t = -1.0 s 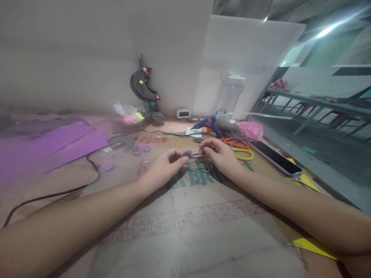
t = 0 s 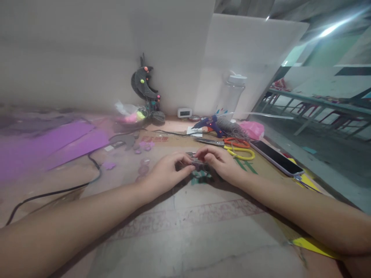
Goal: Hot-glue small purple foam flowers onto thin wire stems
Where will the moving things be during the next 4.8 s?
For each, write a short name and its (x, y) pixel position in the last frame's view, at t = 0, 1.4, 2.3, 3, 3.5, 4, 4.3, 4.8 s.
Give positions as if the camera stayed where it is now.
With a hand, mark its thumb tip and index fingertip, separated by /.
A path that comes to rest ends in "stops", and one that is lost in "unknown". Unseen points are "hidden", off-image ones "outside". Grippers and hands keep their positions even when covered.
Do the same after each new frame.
small purple foam flower with grey strand: (194, 161) (196, 164) (194, 162) (193, 162) (193, 160) (193, 161) (192, 157) (190, 155)
left hand: (194, 166)/(193, 170) (181, 154)/(180, 164) (193, 162)/(193, 164) (192, 164)/(191, 167) (192, 161)/(193, 166) (193, 163)/(193, 166) (189, 158)/(189, 162) (187, 155)/(187, 158)
right hand: (200, 155)/(197, 159) (195, 159)/(199, 166) (196, 159)/(199, 167) (196, 159)/(195, 164) (196, 160)/(195, 166) (195, 159)/(196, 165) (198, 155)/(196, 157) (193, 168)/(193, 172)

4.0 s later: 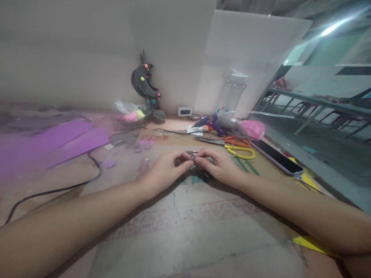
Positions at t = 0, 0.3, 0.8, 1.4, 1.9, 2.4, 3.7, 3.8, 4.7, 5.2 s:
small purple foam flower with grey strand: (194, 160) (192, 156) (190, 153) (190, 153) (191, 155) (190, 154) (189, 152) stops
blue hot glue gun: (208, 122) (208, 122) (208, 122) (208, 122) (208, 121) (207, 120) (220, 157) (219, 158) stops
left hand: (194, 162)/(193, 164) (190, 157)/(189, 161) (187, 154)/(187, 157) (188, 155)/(187, 158) (191, 159)/(191, 159) (190, 157)/(190, 158) (187, 153)/(185, 156) stops
right hand: (196, 158)/(196, 163) (198, 154)/(196, 156) (193, 167)/(193, 170) (223, 125)/(224, 131) (218, 129)/(219, 121) (206, 126)/(213, 130) (214, 165)/(216, 165) stops

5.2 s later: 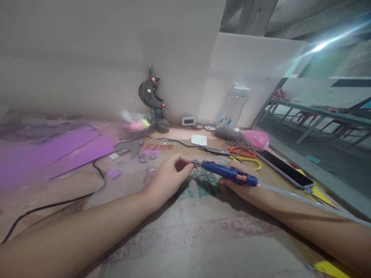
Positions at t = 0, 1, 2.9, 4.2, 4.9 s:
blue hot glue gun: (228, 173) (228, 173) (214, 124) (208, 131) (207, 130)
right hand: (220, 178)/(222, 177) (218, 177)/(222, 177) (213, 130)/(215, 130) (211, 138)/(215, 133) (206, 154)/(211, 156)

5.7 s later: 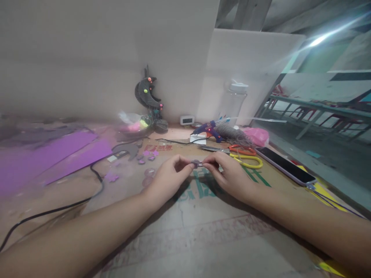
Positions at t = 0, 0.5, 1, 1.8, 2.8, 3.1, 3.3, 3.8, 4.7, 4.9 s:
left hand: (195, 165)/(192, 167) (195, 165)/(192, 167) (196, 166)/(193, 168) (194, 163)/(193, 169) (195, 163)/(194, 169) (194, 163)/(194, 168) (194, 163)/(194, 168) (196, 165)/(199, 169) stops
right hand: (205, 164)/(205, 166) (204, 165)/(203, 166) (201, 165)/(200, 171) (201, 167)/(202, 164) (202, 166)/(200, 159) (203, 166)/(202, 168) (202, 167)/(200, 170) (202, 164)/(201, 169) (202, 168)/(202, 170) (202, 167)/(200, 173)

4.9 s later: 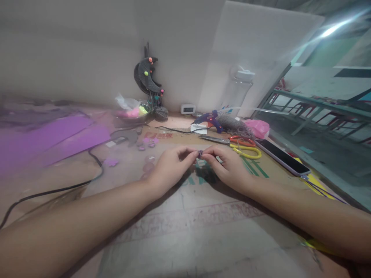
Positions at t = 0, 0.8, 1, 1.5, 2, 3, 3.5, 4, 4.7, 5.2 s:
small purple foam flower with grey strand: (200, 154) (201, 156) (202, 158) (202, 156) (202, 154) (201, 154) (203, 154) (209, 147) (202, 154) (201, 154)
left hand: (198, 153)/(201, 158) (203, 158)/(203, 158) (200, 157)/(201, 160) (198, 156)/(202, 160) (199, 156)/(202, 159) (199, 153)/(199, 158) (204, 162)/(205, 163) (185, 140)/(186, 153) (199, 157)/(201, 158) (198, 154)/(199, 156)
right hand: (204, 155)/(202, 160) (204, 153)/(208, 163) (203, 154)/(209, 165) (205, 153)/(202, 151) (203, 153)/(204, 155) (203, 156)/(202, 157) (206, 153)/(205, 154) (212, 144)/(213, 149) (205, 153)/(205, 155) (203, 154)/(202, 155)

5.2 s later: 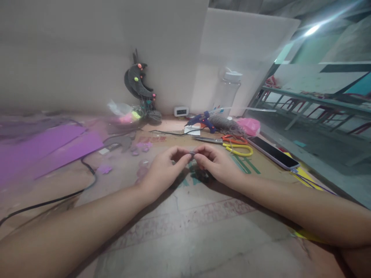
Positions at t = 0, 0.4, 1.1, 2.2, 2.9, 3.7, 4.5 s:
small pink thread snips: hidden hidden hidden hidden (198, 153) (204, 140) (201, 156)
right hand: (194, 155)/(194, 156) (194, 156)/(193, 156) (193, 157)/(193, 160) (193, 157)/(193, 159) (197, 155)/(194, 152) (209, 142)/(200, 139) (207, 156)/(197, 151)

